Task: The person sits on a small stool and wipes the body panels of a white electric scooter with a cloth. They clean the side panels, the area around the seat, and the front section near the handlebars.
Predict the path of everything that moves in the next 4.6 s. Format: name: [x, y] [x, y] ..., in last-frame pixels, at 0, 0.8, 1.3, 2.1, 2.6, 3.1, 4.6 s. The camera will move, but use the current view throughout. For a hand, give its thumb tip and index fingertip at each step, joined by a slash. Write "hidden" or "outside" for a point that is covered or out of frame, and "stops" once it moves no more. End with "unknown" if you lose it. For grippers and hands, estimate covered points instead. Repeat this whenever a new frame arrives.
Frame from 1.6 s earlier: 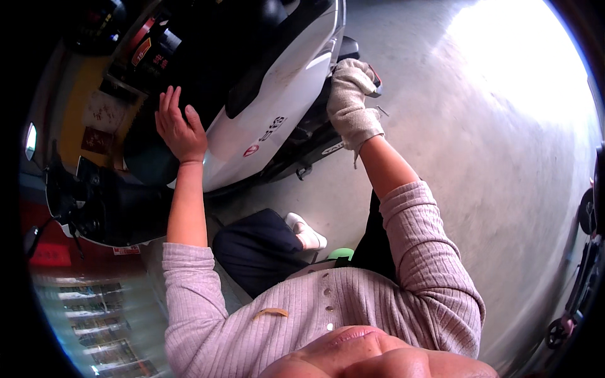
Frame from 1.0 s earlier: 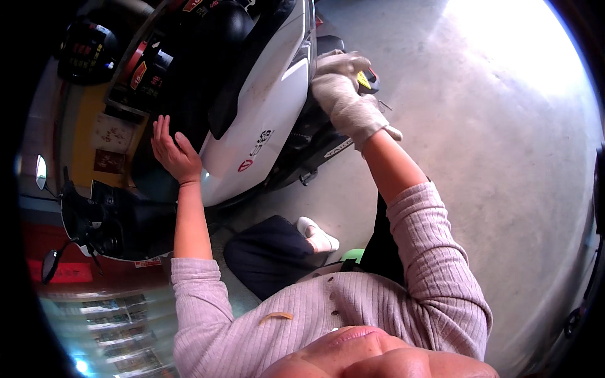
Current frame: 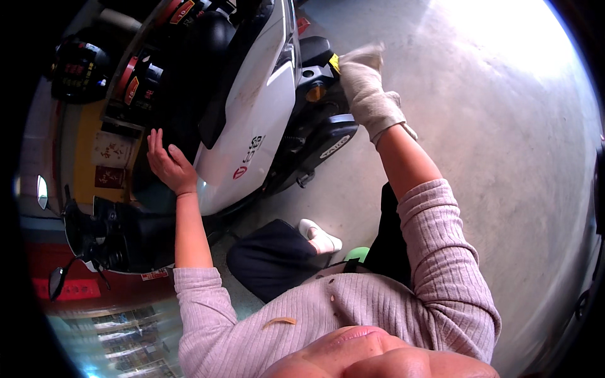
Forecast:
beige cleaning cloth: [369, 91] [350, 84] [401, 104] [353, 70] [382, 101] [386, 86] [344, 129]
left hand: [173, 141]/[163, 125] [171, 144]/[162, 129] [169, 145]/[160, 130] [162, 158]/[152, 140] [167, 143]/[159, 127] [159, 158]/[150, 141] [154, 161]/[146, 144]
right hand: [353, 67]/[355, 64] [327, 70]/[321, 60] [382, 91]/[378, 84] [337, 71]/[336, 67] [359, 90]/[358, 80] [398, 81]/[400, 69] [340, 120]/[340, 120]

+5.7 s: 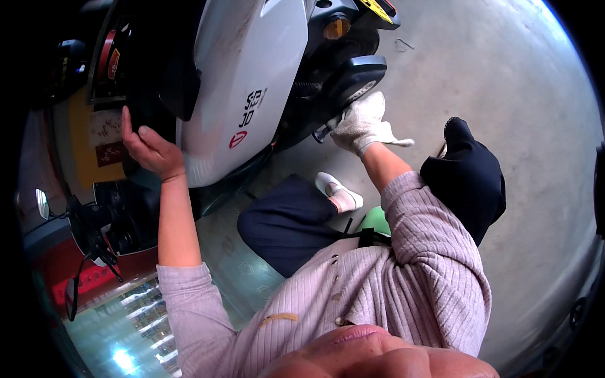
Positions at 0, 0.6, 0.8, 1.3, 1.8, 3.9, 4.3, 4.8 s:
beige cleaning cloth: [364, 125] [380, 96] [366, 102] [334, 121] [395, 92] [331, 119] [325, 125] [347, 111]
right hand: [341, 117]/[347, 110] [367, 79]/[384, 65] [366, 83]/[370, 74] [327, 117]/[328, 97] [386, 80]/[386, 69] [314, 119]/[311, 111] [302, 129]/[292, 116] [324, 95]/[325, 92]

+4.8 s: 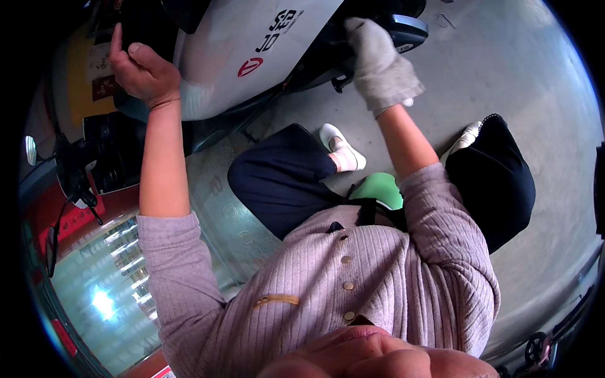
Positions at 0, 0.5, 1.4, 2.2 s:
beige cleaning cloth: [380, 66] [399, 114] [511, 35] [398, 88]
left hand: [135, 46]/[124, 29] [136, 43]/[124, 23] [149, 32]/[135, 13] [334, 129]/[327, 107]
right hand: [359, 42]/[360, 40] [381, 113]/[382, 109] [493, 21]/[495, 17] [387, 95]/[398, 29]

